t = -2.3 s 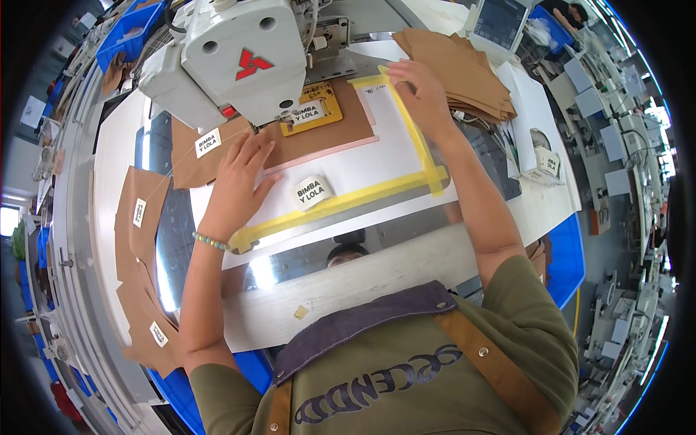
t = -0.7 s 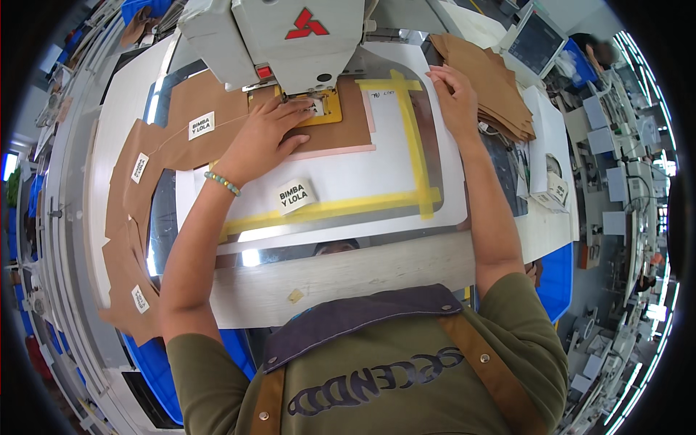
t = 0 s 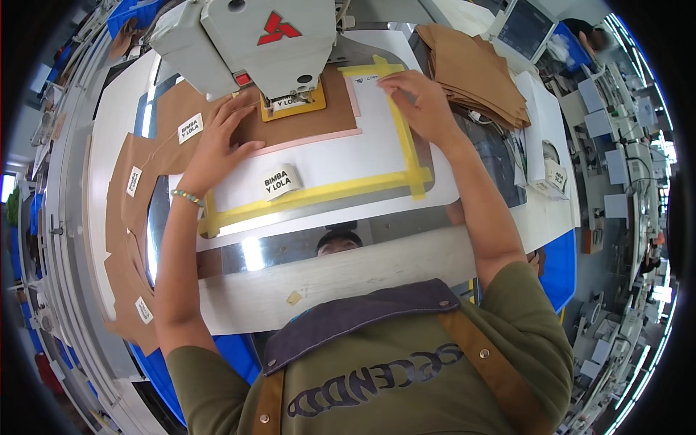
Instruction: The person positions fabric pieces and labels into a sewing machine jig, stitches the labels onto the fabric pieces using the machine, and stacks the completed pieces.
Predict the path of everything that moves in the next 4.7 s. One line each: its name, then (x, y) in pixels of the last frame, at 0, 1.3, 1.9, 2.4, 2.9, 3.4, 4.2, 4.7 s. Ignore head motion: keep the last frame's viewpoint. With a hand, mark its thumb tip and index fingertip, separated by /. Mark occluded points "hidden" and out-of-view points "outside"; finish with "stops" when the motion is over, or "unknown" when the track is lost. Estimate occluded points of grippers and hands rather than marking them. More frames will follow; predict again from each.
brown fabric piece with label: (296, 112) (210, 131) stops
brown fabric piece: (473, 67) (470, 65) (472, 58) (378, 100) (353, 117) (330, 122) (324, 121) (323, 118)
brown fabric piece with label: (189, 128) (142, 162) (143, 172) stops
left hand: (258, 143)/(253, 106) (160, 180)/(169, 160) (226, 167)/(242, 143) (315, 160)/(328, 142) (278, 172)/(289, 157) (270, 185)/(290, 157) (266, 186)/(279, 154) (263, 186)/(273, 159)
right hand: (391, 91)/(384, 85) (457, 89)/(458, 82) (467, 74)/(467, 70) (372, 150)/(364, 147) (380, 158)/(372, 122) (385, 157)/(380, 118) (391, 170)/(384, 131) (387, 169)/(383, 134)

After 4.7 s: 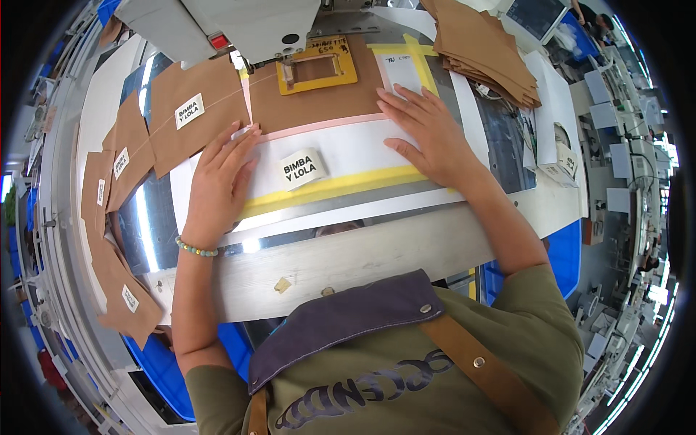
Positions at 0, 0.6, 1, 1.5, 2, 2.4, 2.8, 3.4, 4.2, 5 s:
stack of white printed labels: (301, 169) (301, 169) (301, 169) (325, 147) (323, 142) (322, 145) (321, 150) (324, 140) stops
white printed label: hidden hidden hidden (327, 142) (324, 137) (322, 141) (317, 138) (306, 78) (307, 71) (313, 75)
left hand: (250, 163)/(260, 132) (243, 163)/(254, 134) (273, 185)/(262, 143) (315, 172)/(310, 143) (308, 169)/(306, 140) (309, 162)/(308, 139) (306, 157)/(305, 136) (299, 126)/(303, 93) (303, 123)/(303, 90) (272, 132)/(274, 104)
right hand: (386, 143)/(383, 105) (384, 138)/(381, 103) (369, 151)/(360, 118) (338, 167)/(344, 146) (338, 164)/(348, 147) (332, 163)/(324, 148) (336, 151)/(331, 140) (328, 93)/(323, 84) (321, 104)/(313, 83) (316, 104)/(305, 89)

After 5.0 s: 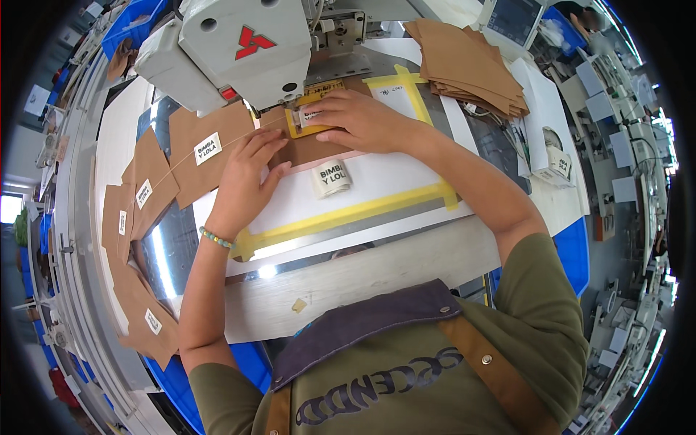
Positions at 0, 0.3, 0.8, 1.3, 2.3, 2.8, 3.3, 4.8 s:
brown fabric piece with label: (209, 146) (209, 146) (209, 146) (209, 146) (209, 146) (209, 146) (209, 146) (147, 181)
brown fabric piece: (318, 128) (313, 123) (313, 112) (317, 110) (294, 131) (289, 120) (288, 121) (197, 150)
brown fabric piece: hidden (468, 62) (468, 62) (468, 62) (468, 62) (468, 62) (468, 62) (434, 71)
white printed label: (314, 115) (310, 111) (314, 101) (292, 110) (292, 110) (292, 110) (292, 110) (194, 154)
left hand: (283, 167)/(283, 141) (278, 165)/(279, 140) (282, 157)/(281, 126) (289, 149)/(289, 116) (285, 148)/(292, 127) (283, 138)/(287, 113) (257, 150)/(248, 120) (162, 199)/(162, 176)
right hand: (320, 138)/(310, 125) (317, 132)/(307, 119) (337, 114)/(328, 96) (398, 54)/(390, 54) (397, 55)/(388, 55) (383, 67)/(377, 65) (402, 52)/(397, 47) (410, 98)/(402, 88)

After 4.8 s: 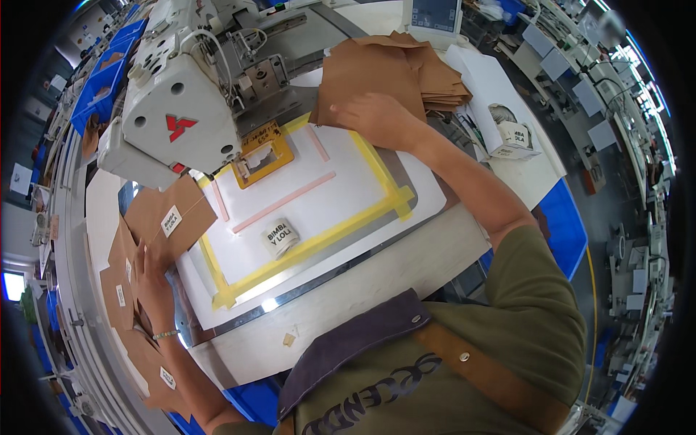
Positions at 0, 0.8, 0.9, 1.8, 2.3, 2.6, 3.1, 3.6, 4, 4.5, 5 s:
brown fabric piece: (368, 87) (346, 117) (346, 118) (336, 129) (317, 137) (301, 146) (285, 159) (272, 166) (269, 170) stops
brown fabric piece: (397, 57) (397, 57) (397, 57) (388, 56) (376, 89) (387, 81) (376, 88) stops
left hand: (153, 266)/(148, 245) (264, 229)/(265, 203) (271, 227)/(272, 201) (297, 193)/(301, 178) (277, 198)/(282, 184) (258, 204)/(262, 196) (258, 229)/(249, 201) (265, 241)/(264, 209) (241, 235)/(226, 209) (252, 247)/(239, 215) (250, 249)/(241, 212)
right hand: (351, 121)/(342, 113) (334, 154)/(323, 149) (332, 154)/(320, 149) (430, 24)/(437, 13) (387, 64)/(379, 61) (430, 44)/(415, 31) (326, 211)/(308, 166) (307, 215)/(292, 168) (307, 213)/(291, 168) (337, 189)/(324, 154) (340, 199)/(318, 164)

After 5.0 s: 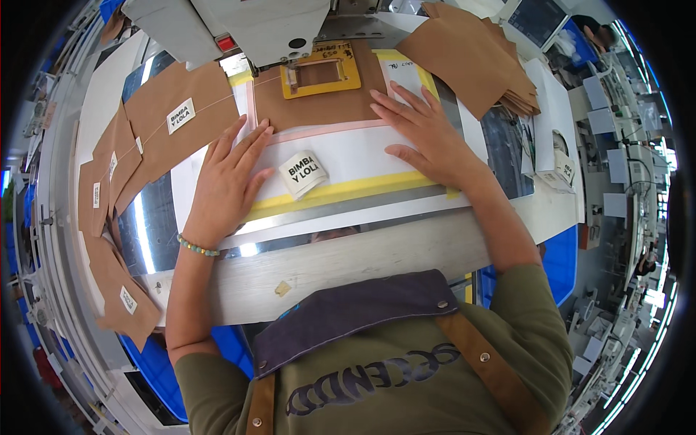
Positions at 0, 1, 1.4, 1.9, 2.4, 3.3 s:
left hand: (264, 172)/(269, 126) (258, 170)/(256, 137) (279, 173)/(273, 127) (263, 167)/(259, 128) (267, 166)/(262, 119) (271, 171)/(273, 129)

